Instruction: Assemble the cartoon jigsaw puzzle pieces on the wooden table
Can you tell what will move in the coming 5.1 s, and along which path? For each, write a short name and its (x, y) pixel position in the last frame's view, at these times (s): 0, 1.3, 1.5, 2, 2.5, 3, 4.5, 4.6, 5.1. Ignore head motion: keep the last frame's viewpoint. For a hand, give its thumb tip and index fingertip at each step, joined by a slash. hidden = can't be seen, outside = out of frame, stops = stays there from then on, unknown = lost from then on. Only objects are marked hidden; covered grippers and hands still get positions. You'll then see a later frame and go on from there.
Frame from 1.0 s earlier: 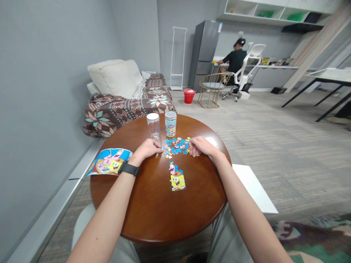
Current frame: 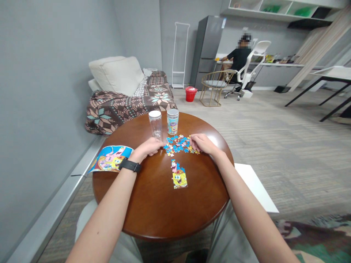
left hand: (167, 146)/(160, 147) (172, 145)/(169, 143) (173, 147)/(169, 142) (173, 148)/(170, 142) (171, 144)/(169, 142) (171, 143)/(170, 143) (172, 146)/(171, 142) (173, 146)/(172, 143) (170, 138)/(172, 139)
right hand: (192, 138)/(193, 146) (192, 138)/(193, 146) (192, 138)/(193, 146) (192, 138)/(193, 146) (193, 137)/(193, 145) (192, 137)/(193, 146) (192, 138)/(193, 147) (192, 138)/(193, 147) (175, 149)/(174, 148)

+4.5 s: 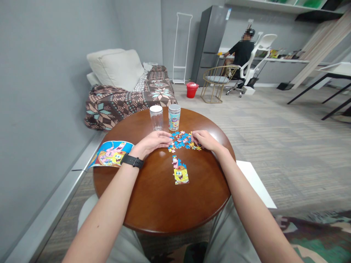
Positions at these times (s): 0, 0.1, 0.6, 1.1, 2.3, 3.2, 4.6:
left hand: (174, 142)/(172, 138) (174, 142)/(173, 139) (171, 134)/(173, 135) (176, 143)/(174, 140) (169, 143)/(169, 144) stops
right hand: (193, 134)/(195, 143) (194, 134)/(195, 143) (176, 145)/(175, 144) (177, 142)/(177, 146) (184, 138)/(177, 137) (181, 137)/(180, 136) (180, 139)/(180, 138)

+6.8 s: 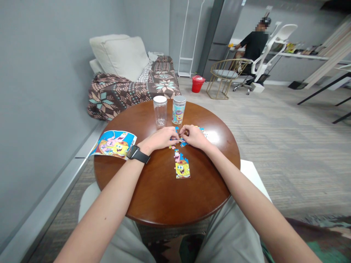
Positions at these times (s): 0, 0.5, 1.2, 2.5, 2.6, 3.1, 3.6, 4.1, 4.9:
blue jigsaw puzzle piece: hidden hidden (178, 135) (184, 154) stops
left hand: (179, 141)/(178, 143) (170, 135)/(170, 137) (176, 136)/(177, 136) (180, 159)/(174, 153) stops
right hand: (183, 136)/(180, 136) (181, 135)/(178, 134) (180, 137)/(179, 135) (186, 152)/(185, 154) (186, 153)/(185, 154) (186, 154)/(184, 155) (187, 155)/(185, 156) (185, 156)/(186, 157) (183, 155)/(186, 156)

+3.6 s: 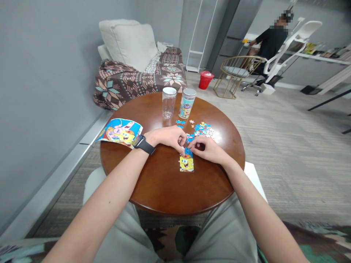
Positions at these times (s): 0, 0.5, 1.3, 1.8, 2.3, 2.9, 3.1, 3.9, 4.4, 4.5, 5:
left hand: (184, 154)/(180, 148) (185, 155)/(179, 147) (185, 154)/(180, 147) (185, 152)/(181, 149) (183, 144)/(184, 143) (176, 131)/(175, 126) (178, 131)/(178, 129) (179, 132)/(180, 130) (172, 127)/(172, 128) (173, 128)/(174, 129) (163, 123)/(163, 125)
right hand: (192, 149)/(189, 150) (190, 150)/(190, 151) (188, 149)/(191, 150) (213, 127)/(209, 137) (212, 130)/(210, 136) (210, 134)/(208, 138) (208, 134)/(207, 138) (199, 121)/(193, 121) (183, 125)/(179, 123) (182, 128)/(178, 125) (193, 122)/(188, 123)

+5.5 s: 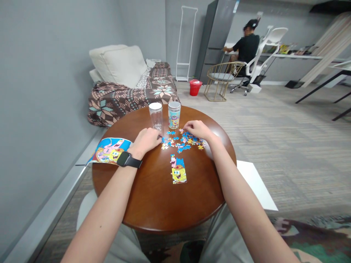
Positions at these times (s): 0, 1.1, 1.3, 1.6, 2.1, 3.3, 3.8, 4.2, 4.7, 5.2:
blue jigsaw edge piece: hidden hidden hidden hidden hidden hidden (184, 136) (182, 134) (181, 139) (180, 144)
left hand: (159, 137)/(160, 138) (165, 141)/(163, 140) (166, 143)/(164, 143) (168, 148)/(166, 143) (168, 146)/(165, 143) (165, 143)/(165, 144) (165, 143)/(166, 143) (167, 143)/(167, 142) stops
right hand: (186, 128)/(184, 130) (200, 126)/(197, 127) (198, 126)/(195, 128) (193, 130)/(191, 130) (195, 140)/(194, 137) (187, 135)/(185, 134) (186, 138)/(184, 136) (184, 135)/(181, 135) (181, 142)/(178, 141) (183, 148)/(178, 144)

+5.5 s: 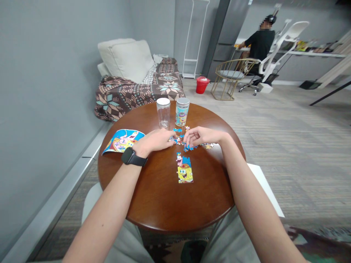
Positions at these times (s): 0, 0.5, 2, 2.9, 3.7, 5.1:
blue jigsaw edge piece: (187, 144) (187, 142) (187, 157) stops
left hand: (175, 142)/(176, 140) (176, 142)/(172, 145) (184, 163)/(173, 156) (182, 160)/(172, 154) (166, 133)/(163, 136) (166, 136)/(165, 137)
right hand: (190, 148)/(185, 144) (191, 147)/(185, 143) (187, 156)/(186, 155) (214, 118)/(210, 125) (208, 132)/(202, 131) (209, 135)/(207, 133)

